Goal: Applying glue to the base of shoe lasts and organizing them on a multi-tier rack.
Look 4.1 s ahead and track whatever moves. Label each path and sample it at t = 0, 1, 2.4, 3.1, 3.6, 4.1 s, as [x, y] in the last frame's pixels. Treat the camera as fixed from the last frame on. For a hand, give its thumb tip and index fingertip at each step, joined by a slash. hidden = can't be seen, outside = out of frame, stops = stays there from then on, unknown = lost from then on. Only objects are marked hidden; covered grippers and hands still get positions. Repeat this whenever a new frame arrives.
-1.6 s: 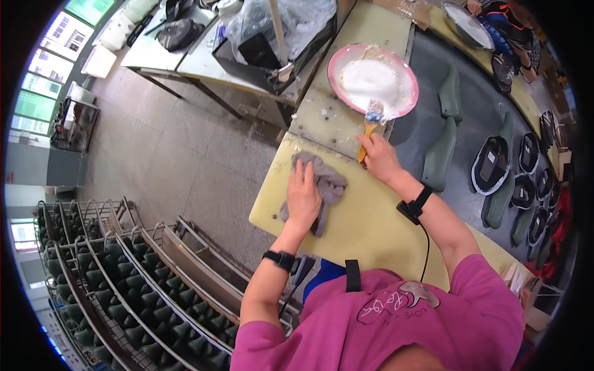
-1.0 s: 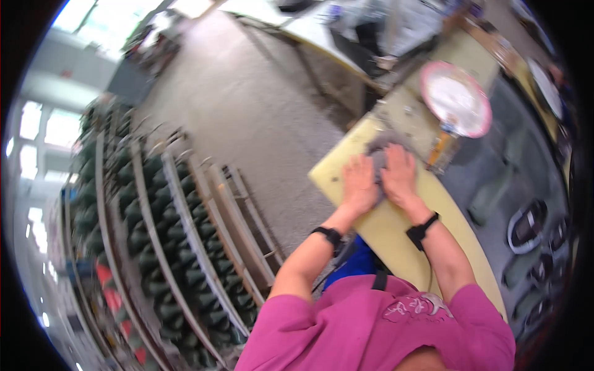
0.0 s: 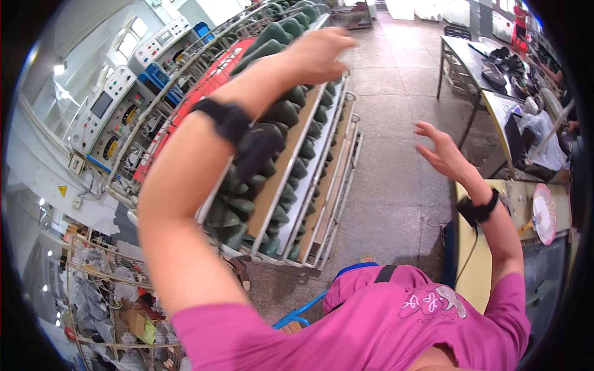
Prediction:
green shoe last: hidden [221, 80] [490, 331] [476, 335] outside outside
green shoe last: hidden [305, 56] [494, 365] [479, 370] outside outside
left hand: [349, 67]/[357, 46] [218, 71]/[223, 62] [502, 348]/[499, 340] [461, 347]/[478, 327] [478, 348]/[481, 343] [446, 269]/[445, 259]
right hand: [422, 146]/[421, 124] [334, 58]/[336, 53] [464, 364]/[479, 363] [455, 368]/[470, 368] outside [510, 287]/[511, 272]

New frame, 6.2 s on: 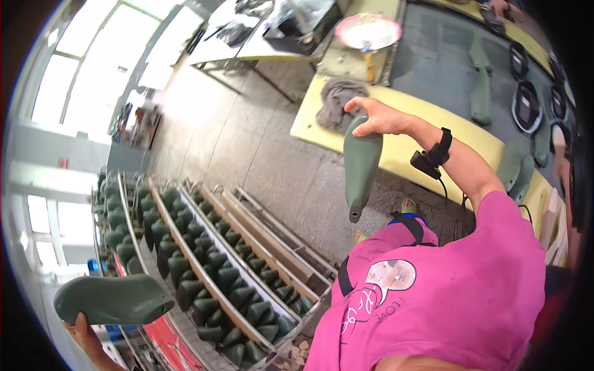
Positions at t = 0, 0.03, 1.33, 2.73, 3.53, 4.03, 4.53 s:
yellow-handled glue brush: [369, 63] [369, 63] [369, 63] [408, 44] [485, 116] [455, 137] [459, 141]
green shoe last: [111, 299] [110, 291] [443, 125] [412, 111] [461, 108] [433, 72] [444, 66]
green shoe last: [361, 165] [371, 162] [456, 137] stops
left hand: [81, 314]/[74, 297] [74, 306]/[69, 289] [423, 151]/[410, 126] [424, 131]/[413, 117] [442, 118]/[438, 104] [431, 79]/[424, 68] [431, 113]/[433, 83]
right hand: [358, 134]/[347, 112] [369, 129]/[358, 108] [450, 156]/[450, 137] [409, 54]/[410, 50] [480, 118]/[480, 121] [438, 154]/[448, 144] [442, 161]/[452, 148]

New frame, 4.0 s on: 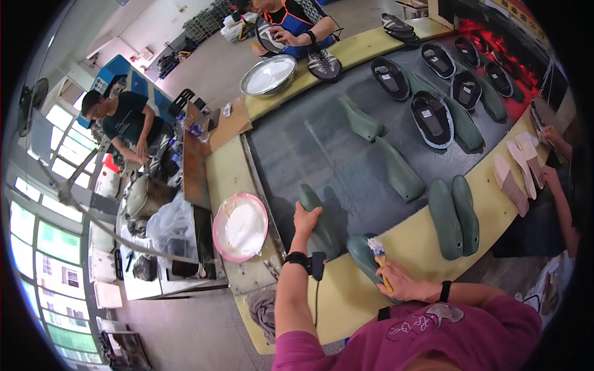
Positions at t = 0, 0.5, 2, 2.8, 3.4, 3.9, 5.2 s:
yellow-handled glue brush: [381, 262] [386, 259] [396, 235] [392, 210] [420, 224] [466, 201] [417, 230]
green shoe last: [445, 218] [445, 218] [445, 218] [445, 218] [445, 218] [445, 218] [378, 258]
green shoe last: [318, 221] [319, 198] [328, 145] stops
green shoe last: [369, 262] [369, 262] [366, 280] [358, 253] [335, 203] [356, 206] [356, 206]
left hand: [321, 211]/[308, 204] [345, 237]/[326, 210] [363, 276]/[352, 256] [355, 253]/[355, 236] [333, 201]/[316, 192] [412, 233]/[405, 217] [382, 251]/[362, 240]
right hand: [378, 286]/[379, 273] [385, 288]/[385, 272] [393, 241]/[394, 239] [396, 205]/[394, 216] [418, 235]/[418, 232] [457, 223]/[459, 209] [413, 247]/[410, 237]

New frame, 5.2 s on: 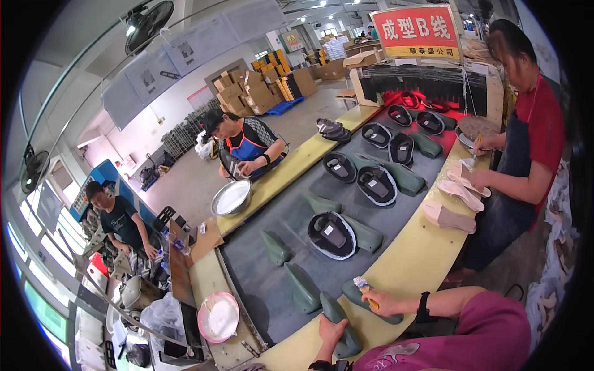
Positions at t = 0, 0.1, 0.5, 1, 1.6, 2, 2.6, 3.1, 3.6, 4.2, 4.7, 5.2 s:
yellow-handled glue brush: [367, 293] [367, 294] [358, 300] [343, 310] [317, 320] [356, 298] [356, 301] [359, 302] [365, 303] [368, 309] [365, 289] [370, 284]
green shoe last: [339, 325] [333, 333] [307, 356] [308, 359] [307, 370] [303, 359] [295, 355] [279, 324] [268, 305] [236, 270] [243, 269] [243, 269]
green shoe last: [371, 302] [371, 302] [371, 302] [371, 302] [371, 302] [371, 302] [371, 302] [371, 302] [371, 302] [371, 302] [360, 312] [341, 326]
left hand: [345, 320]/[325, 316] [340, 330]/[321, 324] [315, 351]/[299, 348] [316, 355]/[305, 344] [317, 369]/[307, 350] [311, 344]/[294, 338] [333, 366]/[304, 354] [315, 345]/[292, 336] [296, 321]/[273, 312] [250, 282]/[235, 275] [363, 319]/[344, 310] [348, 328]/[327, 318]
right hand: [370, 308]/[363, 301] [372, 307]/[364, 300] [361, 314]/[356, 307] [349, 317]/[346, 313] [317, 320]/[322, 323] [369, 305]/[361, 300] [370, 310]/[360, 305] [371, 314]/[361, 309] [377, 317]/[368, 311] [377, 325]/[367, 318] [371, 304]/[367, 297] [372, 289]/[371, 286]

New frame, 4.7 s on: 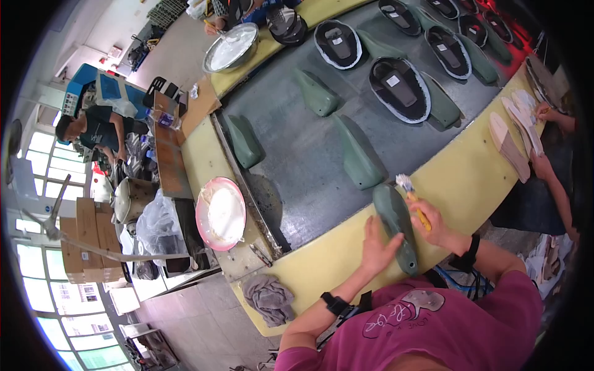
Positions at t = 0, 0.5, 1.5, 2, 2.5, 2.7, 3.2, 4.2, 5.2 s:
yellow-handled glue brush: [413, 200] [427, 205] [355, 214] [384, 223] [344, 235] [308, 259] [232, 240] [227, 246] [227, 246]
green shoe last: [396, 225] [369, 235] [331, 261] [285, 201] [286, 209] stops
grey cloth rag: [268, 299] [268, 299] [268, 299] [268, 299] [268, 299] [263, 290] [267, 285] [265, 285] hidden
left hand: [396, 233]/[376, 213] [374, 235]/[351, 216] [336, 256]/[332, 231] [288, 191]/[272, 187] [293, 262]/[280, 253] [271, 285]/[252, 283] [285, 281]/[262, 281] [287, 289]/[266, 289] outside
right hand: [412, 221]/[411, 211] [422, 205]/[421, 200] [367, 202]/[365, 211] [390, 214]/[389, 223] [352, 227]/[351, 229] [323, 254]/[319, 251] [243, 229]/[238, 227] [292, 269]/[272, 268] outside

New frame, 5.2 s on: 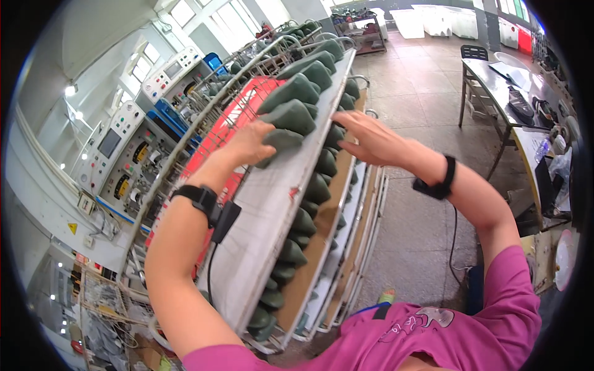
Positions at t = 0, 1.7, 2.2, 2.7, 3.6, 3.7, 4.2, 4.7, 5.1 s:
green shoe last: [278, 147] [520, 306] [495, 361] stops
green shoe last: [290, 117] [501, 356] outside hidden hidden hidden hidden hidden hidden
green shoe last: [192, 315] [192, 315] [192, 315] [192, 315] [192, 315] [198, 308] [238, 287] [506, 303] [508, 342]
left hand: [270, 149]/[272, 127] [524, 289]/[525, 282] [519, 334]/[520, 321] [488, 293]/[489, 281] [362, 319]/[361, 307] [361, 318]/[359, 305] [365, 317]/[367, 301] [423, 311]/[433, 300] [489, 327]/[493, 316]
right hand: [344, 144]/[336, 118] [495, 369]/[483, 367] unknown

